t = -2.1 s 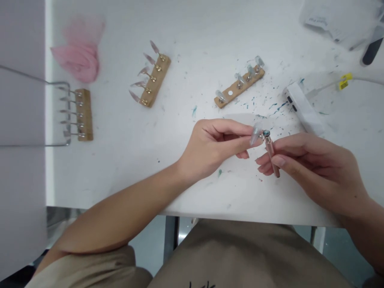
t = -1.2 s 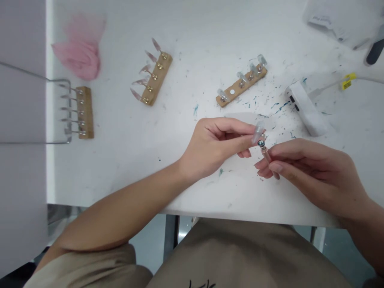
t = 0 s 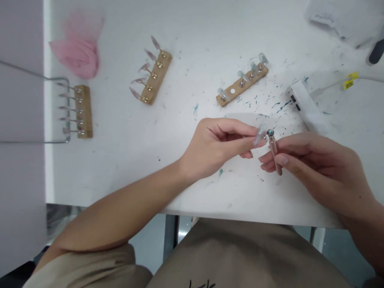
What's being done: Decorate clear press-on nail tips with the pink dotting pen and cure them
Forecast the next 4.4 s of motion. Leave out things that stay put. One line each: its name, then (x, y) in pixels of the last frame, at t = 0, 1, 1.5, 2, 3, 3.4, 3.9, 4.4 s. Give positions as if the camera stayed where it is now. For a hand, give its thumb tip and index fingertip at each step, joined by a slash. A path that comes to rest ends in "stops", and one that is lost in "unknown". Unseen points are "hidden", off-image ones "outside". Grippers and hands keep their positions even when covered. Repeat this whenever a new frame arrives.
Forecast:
clear nail tip on a metal holder: (260, 136) (260, 134) (259, 136) (260, 133) (262, 128) stops
left hand: (288, 154)/(260, 144) (289, 149)/(262, 143) (285, 150)/(258, 147) (290, 151)/(261, 143) (281, 151)/(262, 133) (282, 143)/(262, 136) stops
right hand: (272, 157)/(262, 154) (269, 165)/(258, 163) (272, 154)/(264, 150) (268, 164)/(260, 161) (277, 158)/(271, 157) (277, 155)/(269, 155) (276, 162)/(267, 158) (274, 159)/(267, 157)

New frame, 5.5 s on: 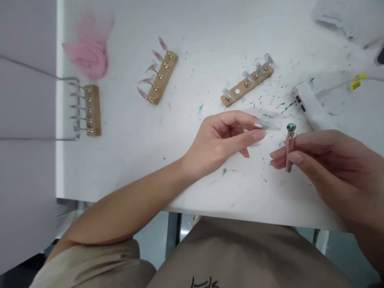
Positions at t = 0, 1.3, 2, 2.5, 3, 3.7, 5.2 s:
pink metallic dotting pen: (290, 147) (288, 147) (287, 148) (278, 154) (282, 151) stops
left hand: (286, 143)/(261, 135) (290, 145)/(272, 133) (296, 157)/(272, 140) (296, 153)/(272, 141) (294, 157)/(269, 142) (292, 157)/(269, 141) (296, 153)/(269, 142)
right hand: (286, 155)/(279, 150) (284, 156)/(276, 150) (284, 157)/(277, 150) (279, 164)/(267, 156) (278, 159)/(272, 155) (277, 159)/(270, 156) (278, 156)/(272, 154)

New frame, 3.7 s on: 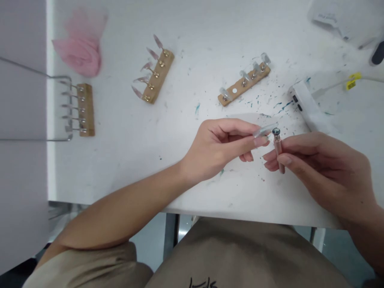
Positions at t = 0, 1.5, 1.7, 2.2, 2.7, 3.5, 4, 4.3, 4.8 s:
pink metallic dotting pen: (279, 150) (279, 150) (274, 154) (270, 156) (282, 150) (275, 153) (272, 155) (277, 151) (281, 149)
left hand: (289, 157)/(266, 141) (292, 153)/(266, 142) (293, 152)/(268, 140) (292, 151)/(270, 139) (290, 154)/(264, 141) (292, 150)/(266, 141) stops
right hand: (274, 159)/(267, 155) (276, 156)/(269, 154) (272, 162)/(265, 158) (270, 164)/(261, 160) (277, 157)/(271, 154) (271, 161)/(265, 157) (269, 162)/(260, 157) (275, 158)/(268, 155) (277, 157)/(271, 154)

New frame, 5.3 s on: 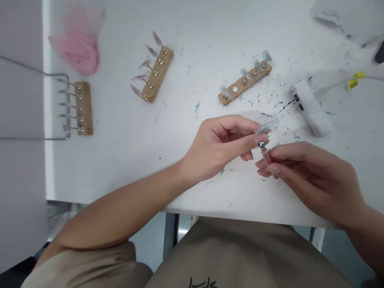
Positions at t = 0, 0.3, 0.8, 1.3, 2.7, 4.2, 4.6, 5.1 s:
pink metallic dotting pen: (268, 159) (276, 153) (275, 153) (276, 153) (273, 156) (278, 150) (273, 155) (277, 151)
clear nail tip on a metal holder: (266, 128) (260, 124) (260, 127) (255, 129) (260, 126) stops
left hand: (290, 149)/(265, 140) (277, 141)/(269, 127) (287, 151)/(263, 140) (284, 148)/(256, 139) (287, 147)/(265, 140) (289, 152)/(263, 142) stops
right hand: (268, 166)/(261, 161) (276, 165)/(269, 158) (272, 163)/(267, 157) (272, 163)/(264, 157) (271, 165)/(263, 160) (274, 159)/(272, 155) (271, 164)/(268, 159) (272, 159)/(270, 156)

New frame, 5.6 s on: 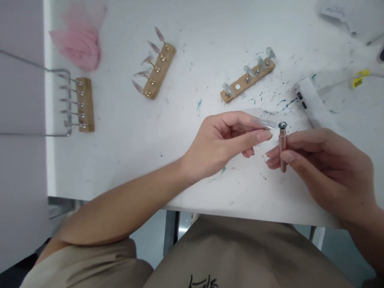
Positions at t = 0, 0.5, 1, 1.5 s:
pink metallic dotting pen: (283, 147) (281, 151) (314, 138) (359, 112)
left hand: (296, 146)/(267, 137) (298, 143)/(267, 135) (291, 135)/(263, 128) (294, 138)/(266, 133)
right hand: (278, 153)/(274, 151) (276, 158)/(271, 154) (306, 152)/(305, 131) (356, 121)/(359, 111)

